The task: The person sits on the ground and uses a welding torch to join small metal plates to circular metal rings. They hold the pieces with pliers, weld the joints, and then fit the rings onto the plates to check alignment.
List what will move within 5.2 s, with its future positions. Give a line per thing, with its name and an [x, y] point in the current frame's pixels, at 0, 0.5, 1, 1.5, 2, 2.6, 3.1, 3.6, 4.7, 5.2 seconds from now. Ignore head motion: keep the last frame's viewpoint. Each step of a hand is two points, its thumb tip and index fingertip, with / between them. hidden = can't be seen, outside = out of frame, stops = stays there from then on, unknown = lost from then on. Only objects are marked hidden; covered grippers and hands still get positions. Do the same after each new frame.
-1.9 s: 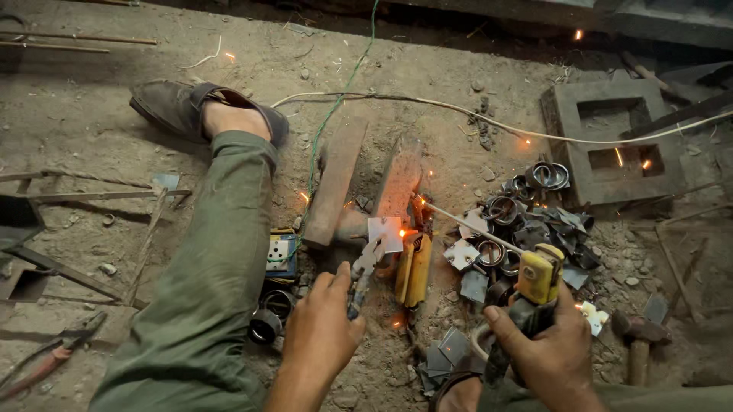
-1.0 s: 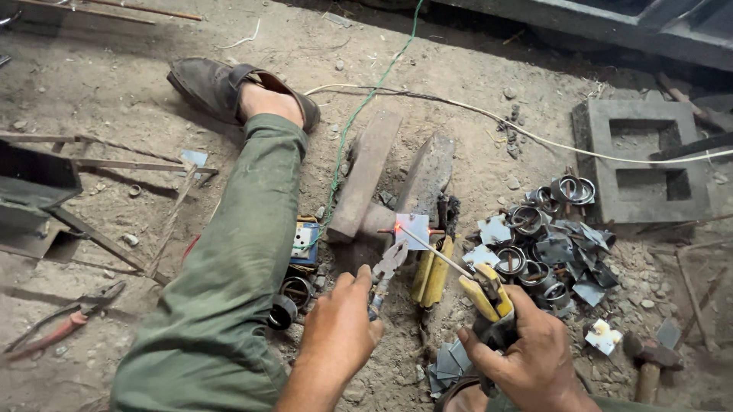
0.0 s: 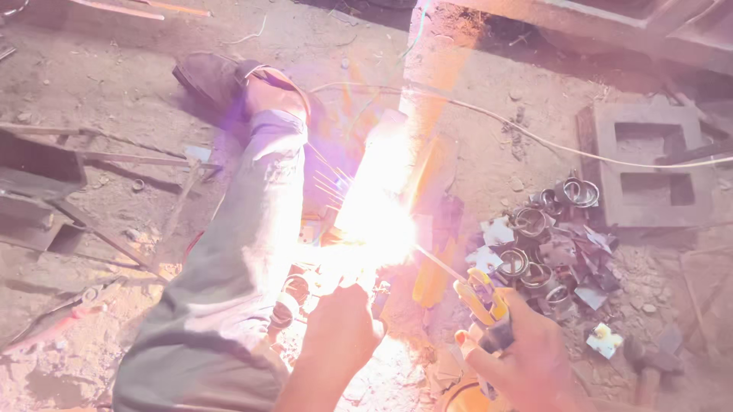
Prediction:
yellow and black welding electrode holder: [494, 320] [508, 320] [520, 323] [505, 316] [521, 328] [511, 339] [513, 337] [522, 342] [551, 347] [512, 351]
steel pliers with dark handles: [379, 286] [383, 282] [383, 284] [383, 283] [383, 284] [382, 281] [380, 282] [383, 283] [388, 283] [382, 269]
left hand: [379, 324]/[364, 301] [378, 332]/[358, 274] [380, 328]/[363, 270] [380, 330]/[361, 270] [379, 332]/[363, 270] [377, 328]/[362, 272] [375, 328]/[363, 272] [379, 327]/[364, 268] [379, 330]/[368, 270] [381, 312]/[364, 252]
right hand: [465, 340]/[475, 288] [473, 329]/[491, 283] [483, 338]/[505, 302] [473, 332]/[493, 300] [486, 345]/[507, 310] [483, 354]/[500, 311] [484, 354]/[501, 326] [488, 355]/[508, 315] [515, 348]/[535, 310] [493, 375]/[496, 331]

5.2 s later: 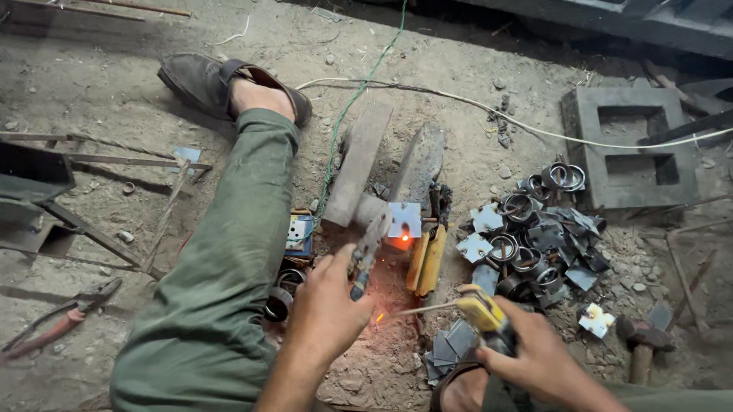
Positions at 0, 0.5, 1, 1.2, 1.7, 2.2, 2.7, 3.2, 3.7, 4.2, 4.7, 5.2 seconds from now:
yellow and black welding electrode holder: [495, 328] [426, 344] [415, 331] stops
steel pliers with dark handles: [365, 257] [336, 226] [343, 229] [376, 244] [460, 287] [446, 273] [434, 266] [514, 253] [539, 257] [505, 248] [451, 273] [449, 282]
square plate welded to a ring: [403, 220] [403, 220] [403, 220] [403, 220] [403, 220] [403, 220] [403, 220] [549, 194] hidden hidden hidden hidden
left hand: [365, 298]/[347, 243] [346, 262]/[318, 223] [348, 263]/[327, 238] [377, 278]/[377, 254] [400, 269]/[390, 246] [333, 229]/[336, 219] [329, 229]/[333, 219] [318, 219]/[322, 211] [310, 223]/[312, 217] [328, 224]/[329, 210] [304, 252]/[295, 231] [282, 264]/[284, 260]
right hand: [478, 353]/[479, 311] [413, 334]/[415, 321] [409, 334]/[420, 310] [398, 310]/[390, 287] [456, 296]/[439, 292] [440, 300]/[439, 300] [428, 289]/[424, 277] [493, 256]/[494, 253] [535, 246]/[532, 249] [488, 249]/[484, 251] [447, 291]/[457, 281] [453, 293]/[454, 265]

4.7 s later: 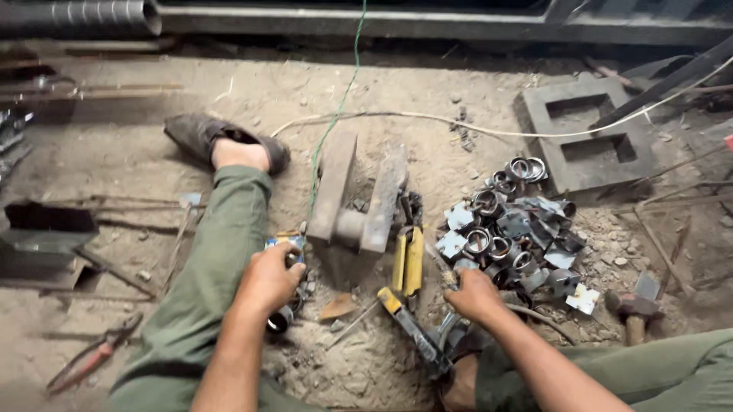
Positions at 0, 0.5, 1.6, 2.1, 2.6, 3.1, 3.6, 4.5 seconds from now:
steel pliers with dark handles: [449, 276] [442, 286] hidden [410, 286] stops
metal ring with cross pin: hidden hidden [372, 288] [374, 270] [373, 220] [373, 223] [383, 216] [371, 209]
left hand: [302, 265]/[294, 248] [290, 281]/[292, 278] [367, 288]/[363, 278] [362, 258]/[354, 235] [353, 236]/[347, 213] [351, 233]/[349, 213] [365, 216]/[363, 210] [347, 220]/[347, 212]
right hand: [447, 293]/[457, 283] [451, 295]/[450, 268] [406, 291]/[387, 246] [408, 261]/[401, 260] [406, 230]/[402, 225] [408, 235]/[405, 231] [418, 218]/[410, 218] [414, 214]/[407, 212]

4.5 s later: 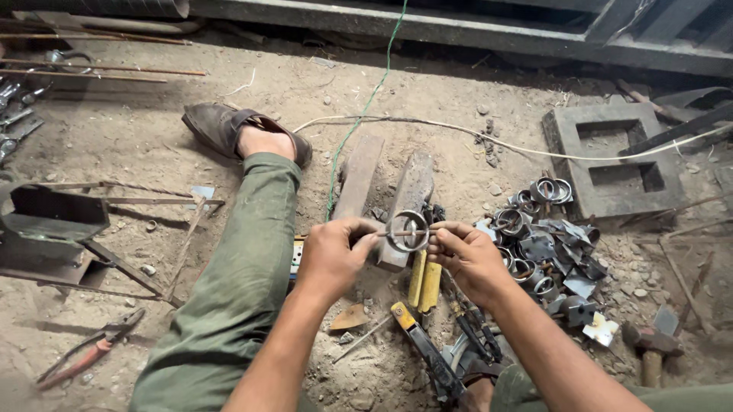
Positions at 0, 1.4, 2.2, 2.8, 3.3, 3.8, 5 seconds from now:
metal ring with cross pin: [408, 231] [398, 241] [394, 247] stops
plain square metal plate: hidden hidden hidden hidden hidden [436, 266] [399, 239]
left hand: [376, 238]/[376, 229] [373, 245]/[369, 235] [343, 219]/[337, 206] [351, 224]/[346, 211] [357, 229]/[354, 214] [387, 245]/[384, 235] [386, 262]/[381, 219]
right hand: [442, 233]/[434, 230] [428, 248]/[425, 232] [454, 340]/[446, 338] [452, 348]/[451, 349] [443, 340]/[447, 336] [448, 257]/[449, 263] [406, 263]/[407, 226]

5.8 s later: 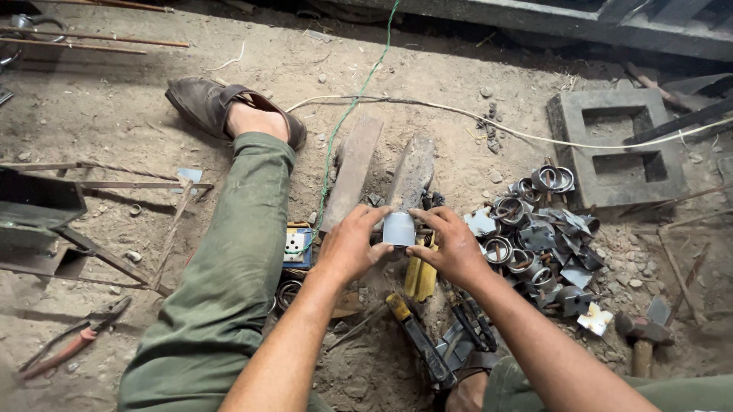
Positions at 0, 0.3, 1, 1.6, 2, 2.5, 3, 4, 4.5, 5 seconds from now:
left hand: [390, 252]/[389, 208] [390, 251]/[389, 208] [391, 249]/[389, 207] [390, 248]/[389, 207] [390, 248]/[388, 206] [394, 239]/[395, 191] [387, 225]/[392, 200] [388, 254]/[389, 207] stops

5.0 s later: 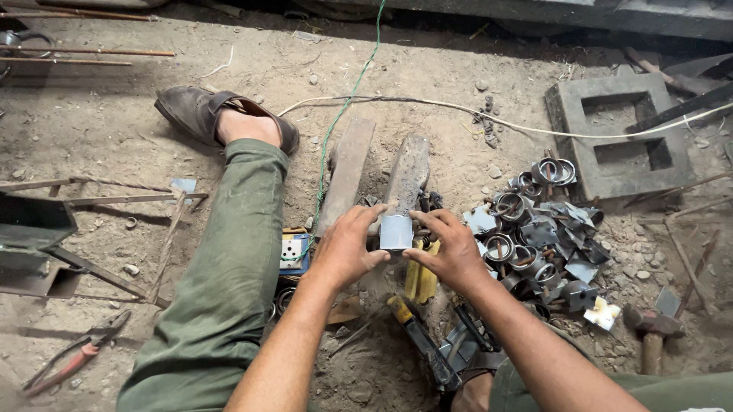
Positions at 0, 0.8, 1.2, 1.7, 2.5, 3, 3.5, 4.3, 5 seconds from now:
steel pliers with dark handles: [468, 319] [468, 319] [468, 319] [468, 319] [468, 319] [468, 319] [468, 319] [468, 319] [489, 293]
left hand: [386, 258]/[384, 207] [386, 256]/[383, 210] [385, 257]/[383, 211] [386, 256]/[384, 210] [386, 256]/[384, 210] [385, 256]/[383, 208] [384, 256]/[382, 208] [348, 230]/[346, 190] [356, 248]/[354, 234]
right hand: [405, 256]/[411, 212] [405, 256]/[410, 214] [405, 256]/[411, 215] [404, 255]/[410, 213] [405, 255]/[410, 214] [405, 255]/[410, 212] [406, 255]/[413, 211] [446, 279]/[465, 275] [481, 290]/[486, 287]

